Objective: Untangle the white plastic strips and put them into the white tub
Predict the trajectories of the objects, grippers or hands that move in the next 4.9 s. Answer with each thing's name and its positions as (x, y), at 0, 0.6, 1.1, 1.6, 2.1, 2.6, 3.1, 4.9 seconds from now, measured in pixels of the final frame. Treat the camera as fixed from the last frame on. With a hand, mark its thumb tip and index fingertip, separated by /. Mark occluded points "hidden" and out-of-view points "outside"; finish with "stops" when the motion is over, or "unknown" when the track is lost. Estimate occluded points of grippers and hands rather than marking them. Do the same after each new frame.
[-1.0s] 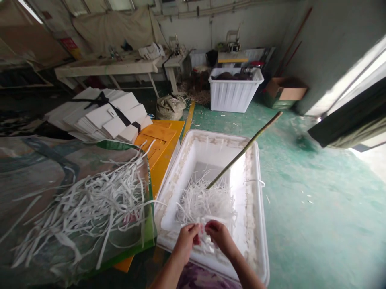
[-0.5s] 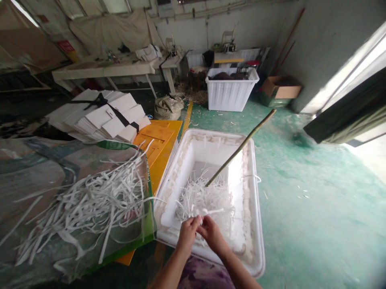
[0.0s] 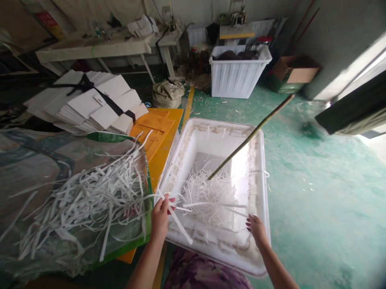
small tangle of white plastic strips: (190, 212) (194, 203) (179, 191) hidden hidden hidden hidden hidden
long white plastic strip: hidden hidden hidden hidden hidden (216, 206) (148, 200) hidden
left hand: (169, 198)/(169, 195) (194, 200)/(192, 199) (179, 193)/(176, 192) (193, 212)/(189, 213) (198, 218)/(197, 222) (217, 216)/(218, 221) (160, 196)/(164, 196) (75, 220)/(81, 213)
right hand: (248, 217)/(245, 217) (195, 205)/(196, 211) (219, 216)/(216, 217) unknown

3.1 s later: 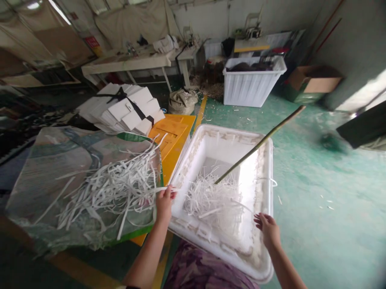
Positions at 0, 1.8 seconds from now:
left hand: (172, 187)/(174, 188) (104, 200)/(108, 195)
right hand: (257, 213)/(258, 215) (150, 199)/(153, 192)

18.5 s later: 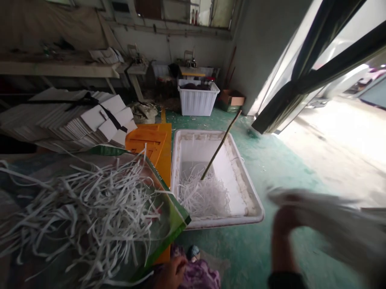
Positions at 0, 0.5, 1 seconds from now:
large bundle of white plastic strips: hidden (225, 205) (218, 221)
left hand: (182, 265)/(187, 264) (192, 235)/(196, 231) (229, 212)/(229, 209)

